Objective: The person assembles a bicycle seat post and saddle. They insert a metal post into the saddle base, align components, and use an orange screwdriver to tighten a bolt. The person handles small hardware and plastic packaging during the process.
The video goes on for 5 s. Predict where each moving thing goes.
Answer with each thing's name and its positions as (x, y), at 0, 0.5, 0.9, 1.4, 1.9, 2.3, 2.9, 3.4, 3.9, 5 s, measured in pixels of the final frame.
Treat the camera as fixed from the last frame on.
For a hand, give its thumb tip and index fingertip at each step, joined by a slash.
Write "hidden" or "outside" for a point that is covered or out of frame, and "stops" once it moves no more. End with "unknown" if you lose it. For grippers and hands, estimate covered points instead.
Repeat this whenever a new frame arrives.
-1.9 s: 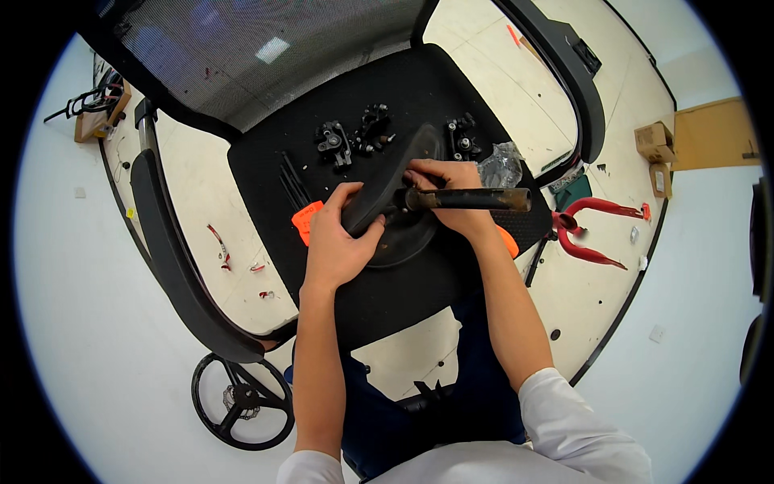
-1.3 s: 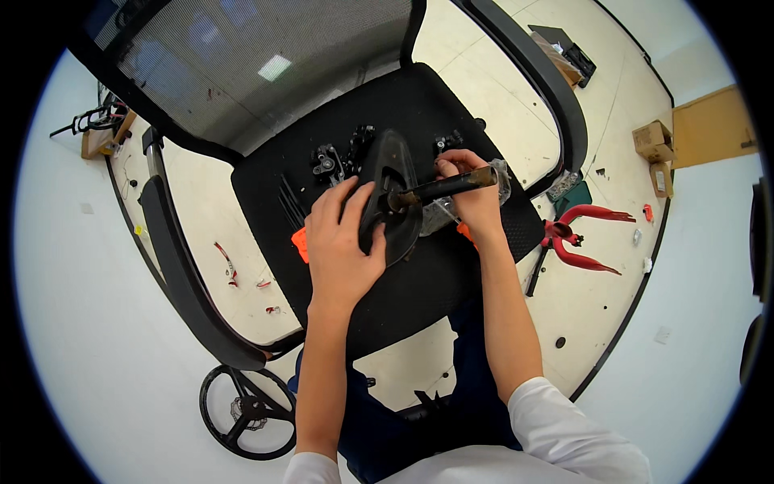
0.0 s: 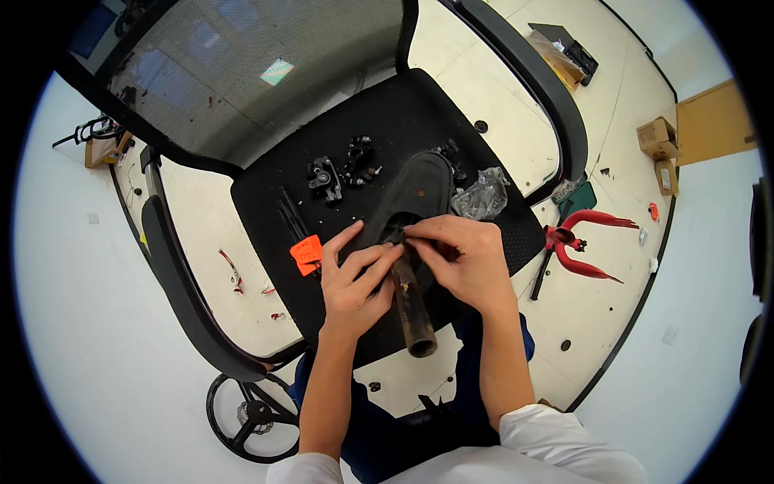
black bicycle saddle with metal post: (403, 236) (415, 239) (428, 240) (435, 240) (434, 239) (429, 241) (435, 245) stops
left hand: (384, 272)/(399, 247) (406, 273)/(418, 256) (416, 274)/(429, 258) (423, 277)/(433, 261) (424, 278)/(437, 261) (420, 263)/(401, 221) (427, 266)/(412, 221) stops
right hand: (420, 241)/(415, 229) (437, 249)/(427, 237) (446, 249)/(435, 238) (447, 251)/(443, 244) (445, 251)/(443, 247) (444, 237)/(439, 230) (443, 232)/(445, 235) (445, 229)/(452, 236) (448, 233)/(450, 236) (446, 236)/(447, 237)

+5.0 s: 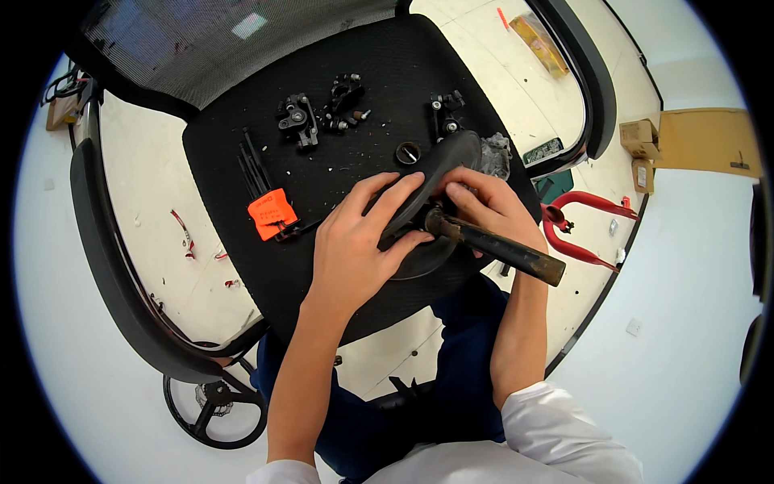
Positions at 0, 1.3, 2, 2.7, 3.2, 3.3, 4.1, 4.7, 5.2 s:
black bicycle saddle with metal post: (431, 209) (427, 210) (419, 195) (424, 200) (426, 199) (421, 202) (431, 212) (422, 209) (338, 170)
clear plastic bag: (493, 157) (493, 157) (493, 157) (493, 157) (493, 157) (493, 157) (493, 157) (493, 157) (436, 177)
left hand: (425, 235)/(415, 177) (424, 229)/(411, 171) (417, 219)/(391, 162) (419, 221)/(394, 164) (420, 220)/(396, 163) (411, 223)/(386, 166) (419, 237)/(413, 186) (410, 234)/(398, 181) (340, 184)/(286, 160)
right hand: (445, 200)/(443, 202) (454, 210)/(437, 194) (444, 201)/(429, 181) (445, 211)/(430, 187) (451, 225)/(437, 190) (445, 227)/(431, 194) (441, 212)/(437, 211) (447, 198)/(441, 200) (470, 172)/(486, 153)

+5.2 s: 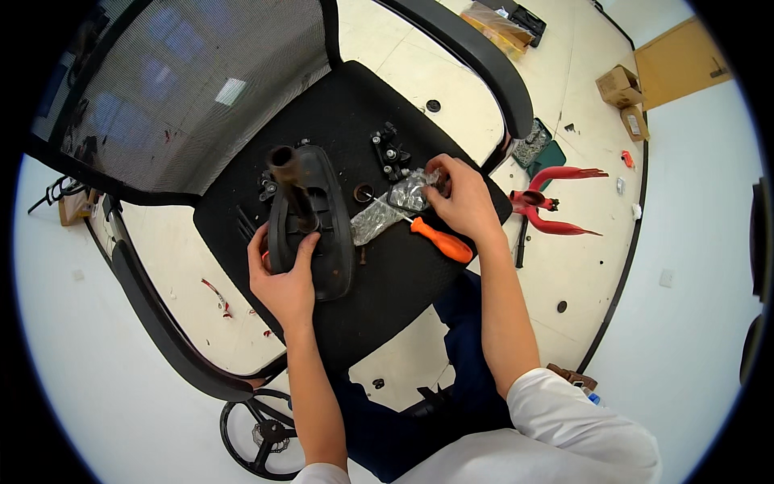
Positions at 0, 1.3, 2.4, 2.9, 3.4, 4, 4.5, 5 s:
black bicycle saddle with metal post: (310, 223) (286, 231) (332, 240) stops
clear plastic bag: (398, 202) (357, 163) (357, 163) (357, 163) (357, 163) (346, 149) (348, 147) (359, 157)
small metal ring washer: hidden (349, 242) (391, 187) (394, 192) hidden hidden hidden hidden
left hand: (313, 234)/(270, 225) (253, 243)/(261, 240) (309, 250)/(290, 239) (309, 250)/(290, 239) (310, 251)/(289, 239) (313, 249)/(292, 237) stops
right hand: (428, 187)/(437, 166) (364, 252)/(373, 243) (399, 190)/(395, 174) (408, 187)/(399, 169) (392, 216)/(387, 209) (371, 181)/(366, 169) (369, 181)/(365, 171) (424, 203)/(422, 187)

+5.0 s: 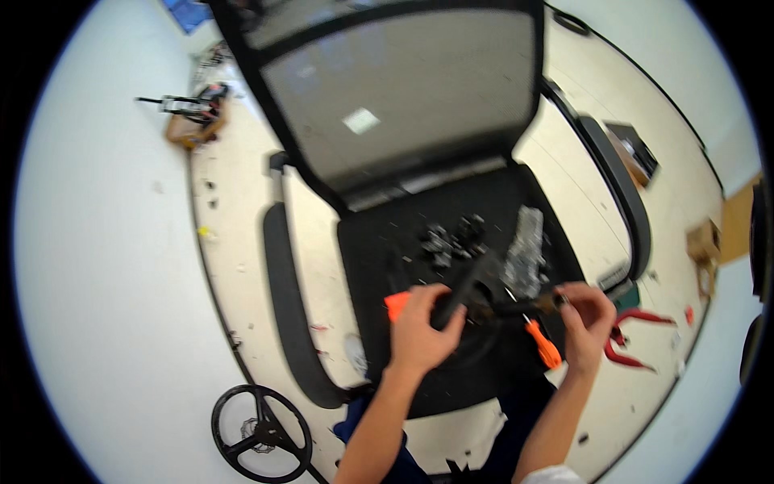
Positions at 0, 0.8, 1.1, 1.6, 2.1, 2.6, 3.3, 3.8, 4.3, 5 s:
black bicycle saddle with metal post: (472, 312) (470, 321) (470, 321) (470, 321) (470, 321) (470, 321) (470, 321) (479, 304) (477, 298) (482, 298)
left hand: (458, 308)/(446, 291) (465, 367)/(424, 245) (478, 384)/(470, 368) (481, 378)/(475, 371) (374, 336)/(358, 296) (200, 406)/(172, 393) (342, 432)/(334, 415) (475, 334)/(464, 315) (480, 315)/(477, 306) (466, 314)/(448, 300)
right hand: (563, 308)/(566, 296) (551, 287)/(546, 280) (548, 289)/(545, 281) (550, 275)/(549, 270) (518, 276)/(520, 271) (494, 283)/(494, 276) (493, 286)/(494, 280) (499, 289)/(497, 279) (521, 291)/(518, 284) (532, 290)/(537, 278)

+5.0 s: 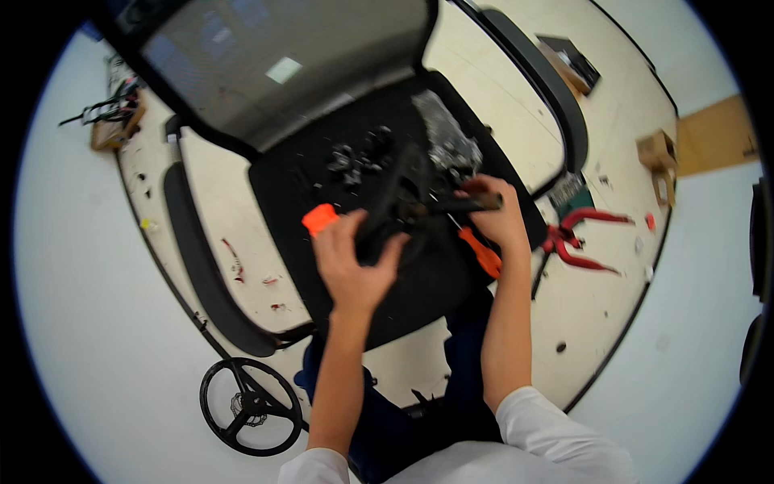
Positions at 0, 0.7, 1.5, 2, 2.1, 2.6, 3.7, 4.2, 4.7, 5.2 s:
black bicycle saddle with metal post: (402, 209) (397, 202) (399, 200) (404, 201) (390, 208) (414, 190) (407, 199) (368, 203) (407, 221) (415, 220)
black hex key: hidden hidden (696, 252) (512, 417) (593, 284) hidden hidden (455, 235) stops
small metal ring washer: hidden (436, 218) (436, 218) hidden hidden hidden hidden (435, 219) (476, 194) (456, 206)
left hand: (395, 233)/(370, 218) (366, 209)/(347, 206) (366, 206)/(351, 202) (389, 208)/(367, 199) (388, 208)/(367, 199) (401, 198)/(381, 191) (388, 212)/(370, 200) (343, 216)/(336, 208) (384, 239)/(365, 224) (399, 239)/(382, 208)
right hand: (471, 203)/(474, 190) (463, 205)/(466, 205) (671, 252)/(669, 244) (573, 243)/(566, 237) (624, 198)/(621, 202) (546, 239)/(542, 235) (433, 238)/(442, 222) (439, 222)/(444, 217) (476, 204)/(475, 189) (469, 216)/(463, 202)

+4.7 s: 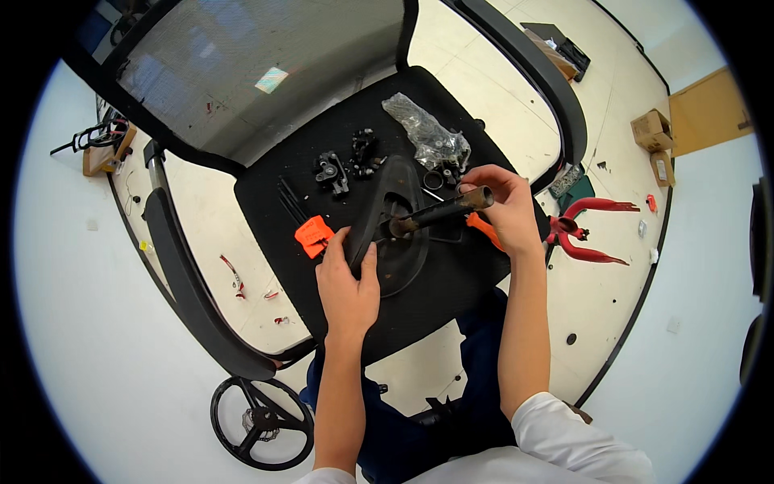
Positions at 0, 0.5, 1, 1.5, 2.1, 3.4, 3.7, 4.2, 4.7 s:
black bicycle saddle with metal post: (391, 226) (396, 227) (383, 216) (393, 217) (331, 200) (374, 217) (428, 345) (488, 449) outside
orange screwdriver: (478, 224) (478, 224) (478, 224) (478, 224) (473, 215) (476, 273) (682, 316) (547, 435) outside
small metal ring washer: (462, 188) (442, 204) (421, 195) (426, 212) (433, 233) (433, 233) hidden hidden hidden
left hand: (370, 247)/(349, 233) (386, 246)/(362, 217) (382, 229)/(348, 204) (369, 252)/(353, 212) (294, 225)/(274, 208) (344, 232)/(324, 216) (366, 387)/(348, 354) (410, 467)/(455, 427) outside/(475, 483)
right hand: (464, 198)/(461, 182) (457, 211)/(449, 198) (427, 204)/(431, 202) (439, 208)/(443, 199) (469, 219)/(474, 201) (528, 298)/(517, 265) (662, 341)/(669, 311) (528, 432)/(524, 414) outside/(538, 483)

